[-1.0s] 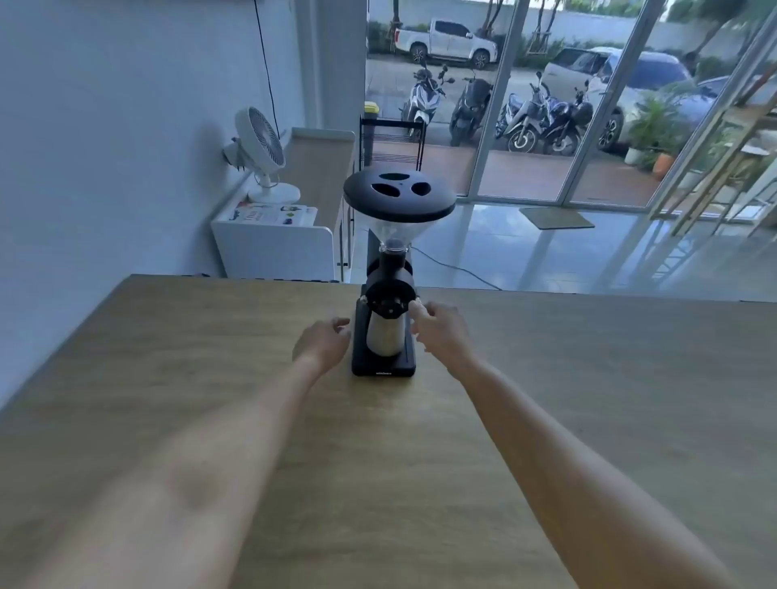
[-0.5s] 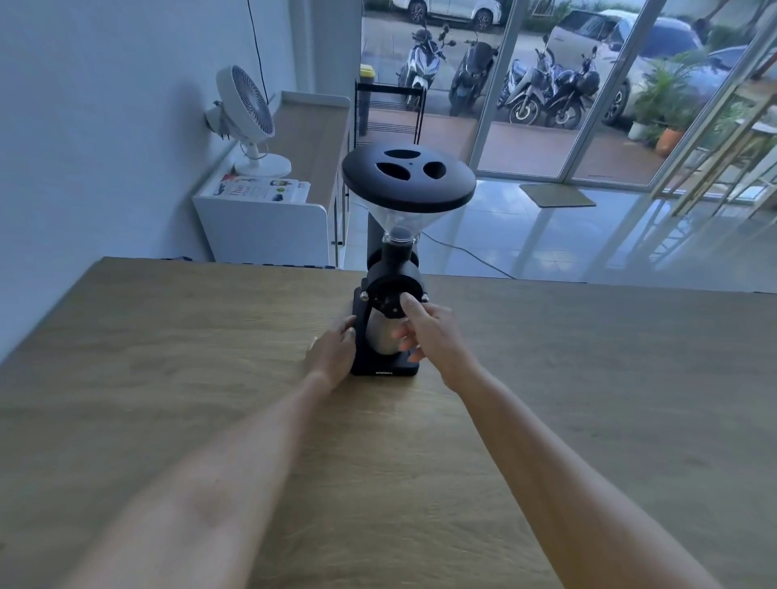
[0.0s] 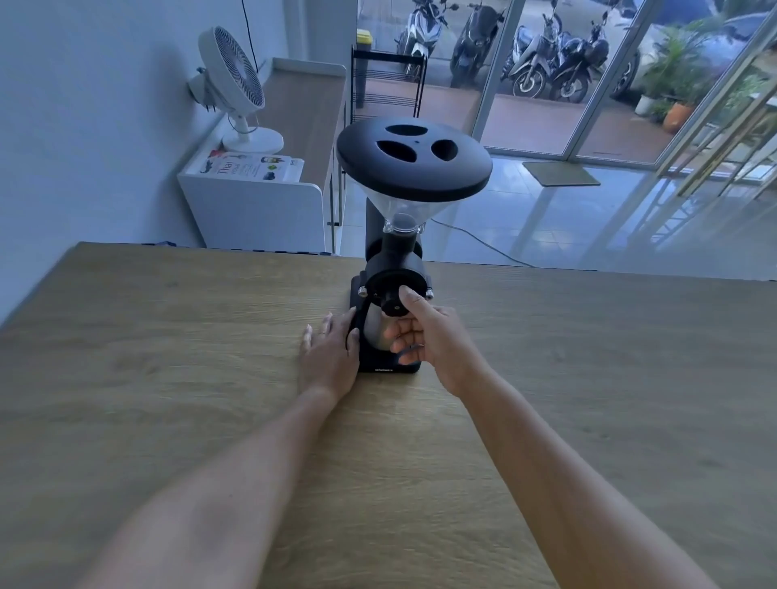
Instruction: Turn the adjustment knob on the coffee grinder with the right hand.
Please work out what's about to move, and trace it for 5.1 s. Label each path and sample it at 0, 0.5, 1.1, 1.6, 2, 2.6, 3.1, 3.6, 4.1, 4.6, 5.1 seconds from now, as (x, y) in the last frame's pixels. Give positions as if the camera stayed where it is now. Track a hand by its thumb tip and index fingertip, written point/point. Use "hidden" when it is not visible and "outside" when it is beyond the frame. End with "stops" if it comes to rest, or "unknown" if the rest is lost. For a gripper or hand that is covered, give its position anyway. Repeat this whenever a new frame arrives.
right hand: (400, 290)/(385, 318) (396, 291)/(386, 313) (391, 292)/(396, 308) (386, 291)/(396, 306) (386, 290)/(393, 304) (393, 290)/(376, 309) (389, 289)/(382, 306) (385, 289)/(386, 305) (385, 290)/(387, 306) (397, 288)/(374, 310) (395, 287)/(379, 307)

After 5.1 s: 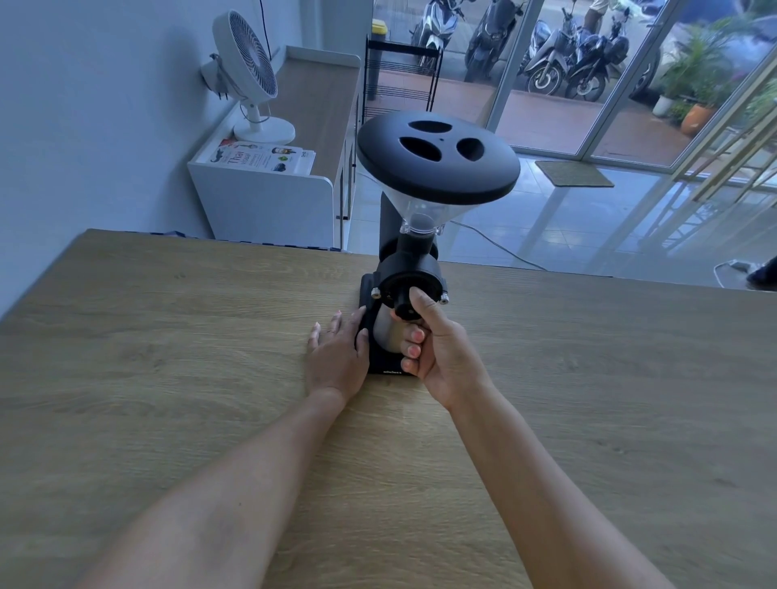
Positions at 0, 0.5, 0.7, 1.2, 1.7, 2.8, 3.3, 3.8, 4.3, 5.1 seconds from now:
right hand: (411, 292)/(393, 310) (405, 292)/(405, 312) (403, 293)/(407, 313) (408, 291)/(395, 313) (418, 294)/(383, 314) (409, 293)/(393, 313) (409, 293)/(391, 313) (409, 294)/(396, 312) (408, 296)/(398, 312) (422, 311)/(404, 331)

